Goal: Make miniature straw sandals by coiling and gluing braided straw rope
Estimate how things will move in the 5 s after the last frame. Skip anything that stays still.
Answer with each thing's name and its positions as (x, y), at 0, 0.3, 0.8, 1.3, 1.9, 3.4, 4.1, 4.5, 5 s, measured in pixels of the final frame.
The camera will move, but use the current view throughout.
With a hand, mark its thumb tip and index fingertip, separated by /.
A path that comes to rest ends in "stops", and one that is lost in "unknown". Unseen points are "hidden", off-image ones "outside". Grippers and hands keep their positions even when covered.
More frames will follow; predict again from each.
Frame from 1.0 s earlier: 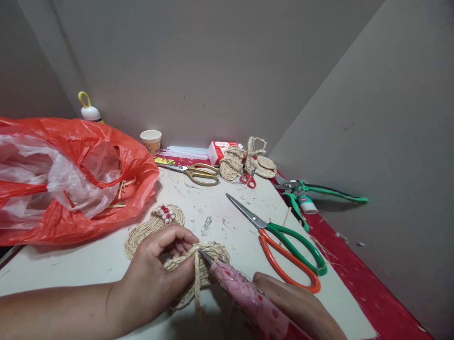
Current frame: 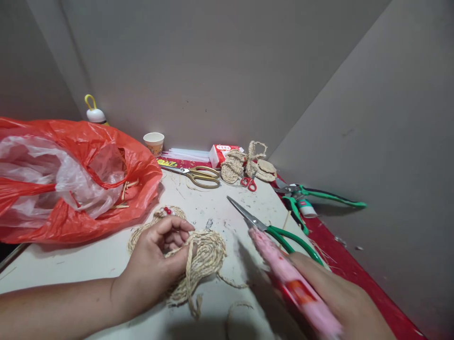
coiled straw sandal sole with braided rope: (197, 263) (201, 270) (206, 284) (212, 283) (213, 282) (209, 292) stops
pink hot glue gun: hidden (266, 272) (284, 276) stops
left hand: (196, 245)/(191, 236) (196, 252)/(187, 241) (200, 258)/(194, 256) (198, 263)/(206, 270) (201, 261)/(208, 266) (206, 273)/(212, 273) (209, 277)/(213, 277) (204, 276)/(211, 267) (205, 277)/(207, 277)

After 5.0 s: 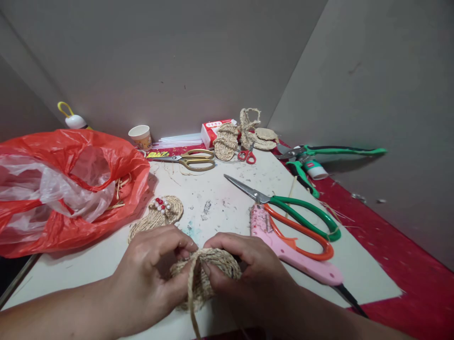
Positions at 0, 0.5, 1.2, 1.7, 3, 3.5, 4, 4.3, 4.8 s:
coiled straw sandal sole with braided rope: (201, 275) (201, 267) (203, 278) (204, 277) (211, 271) (210, 276) (210, 277) (210, 279) (206, 283)
left hand: (195, 262)/(196, 262) (162, 236)/(162, 261) (193, 265)/(195, 268) (193, 274)/(194, 268) (189, 266)/(190, 270) (195, 270)/(204, 275) (192, 276)/(190, 285) (193, 279)/(190, 289) (192, 277)/(187, 297)
right hand: (214, 265)/(207, 270) (211, 248)/(209, 249) (210, 267)/(207, 274) (208, 269)/(205, 276) (216, 258)/(213, 266) (216, 263)/(211, 269) (216, 268)/(216, 279) (217, 270)/(220, 284) (213, 274)/(219, 290)

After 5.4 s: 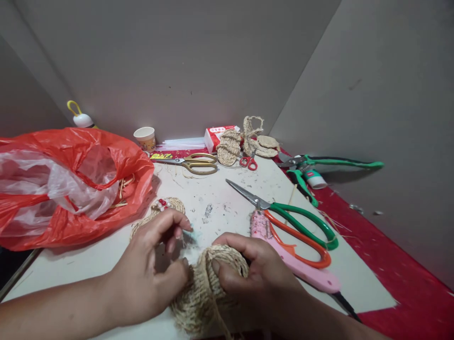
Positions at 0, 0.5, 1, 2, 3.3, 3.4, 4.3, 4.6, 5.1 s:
coiled straw sandal sole with braided rope: (206, 286) (205, 283) (199, 260) (205, 264) (203, 279) (203, 281) (223, 286) (206, 287) (195, 248)
left hand: (182, 263)/(189, 242) (208, 273)/(204, 270) (198, 252)/(192, 250) (194, 263)/(201, 254) (193, 274)/(195, 255) (195, 278)/(195, 258) (169, 204)/(162, 202) (211, 263)/(212, 242) (201, 245)/(199, 234)
right hand: (217, 268)/(218, 272) (207, 260)/(217, 266) (224, 224)/(222, 224) (195, 262)/(207, 250) (201, 278)/(203, 286) (202, 279)/(204, 288) (232, 263)/(226, 250) (213, 271)/(221, 246) (242, 217)/(239, 212)

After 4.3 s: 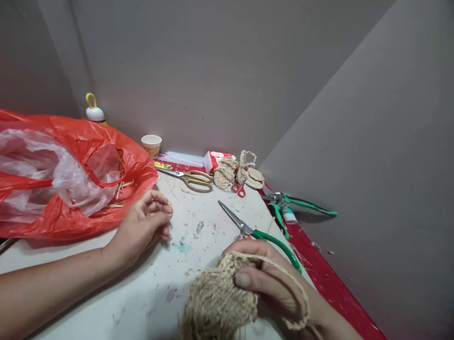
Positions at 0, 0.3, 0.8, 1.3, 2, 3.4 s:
coiled straw sandal sole with braided rope: (219, 297) (202, 298) (193, 259) (191, 264) (188, 277) (183, 274)
left hand: (176, 214)/(168, 211) (210, 275)/(208, 256) (201, 257)/(197, 247) (196, 259)/(194, 248) (205, 268)/(203, 255) (204, 273)/(200, 267)
right hand: (231, 276)/(221, 265) (213, 282)/(216, 261) (240, 237)/(234, 232) (224, 264)/(222, 263) (222, 271)/(220, 271) (213, 260)/(212, 265)

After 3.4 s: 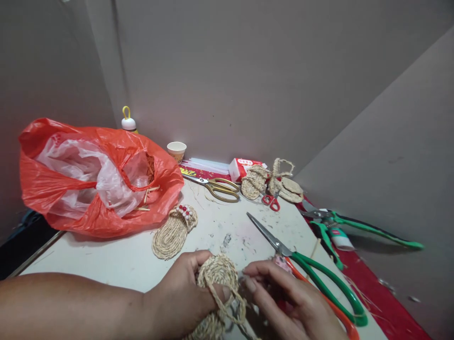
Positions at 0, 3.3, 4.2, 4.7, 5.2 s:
coiled straw sandal sole with braided rope: (215, 291) (201, 274) (203, 274) (203, 277) (201, 277)
straw sandal with red and white beads: (174, 231) (175, 219) stops
left hand: (239, 295)/(234, 287) (174, 208)/(181, 198) (225, 205)/(247, 181) (229, 262)/(232, 270) (229, 267)/(229, 276)
right hand: (248, 282)/(246, 287) (245, 288)/(245, 304) (241, 285)/(231, 290) (269, 274)/(253, 261) (312, 284)/(304, 267)

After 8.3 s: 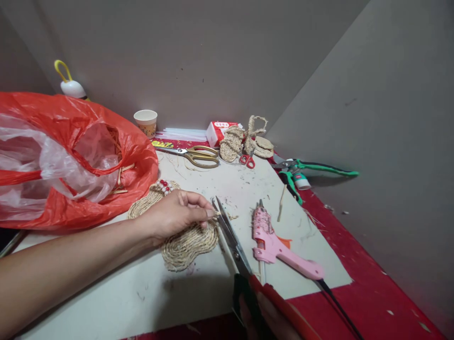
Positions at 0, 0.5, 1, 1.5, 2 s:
coiled straw sandal sole with braided rope: (189, 243) (189, 243) (190, 244) (191, 244) (203, 239)
left hand: (217, 215)/(215, 217) (217, 216)/(215, 220) (221, 223)/(219, 228) (215, 237)/(214, 243) (216, 235)/(220, 224)

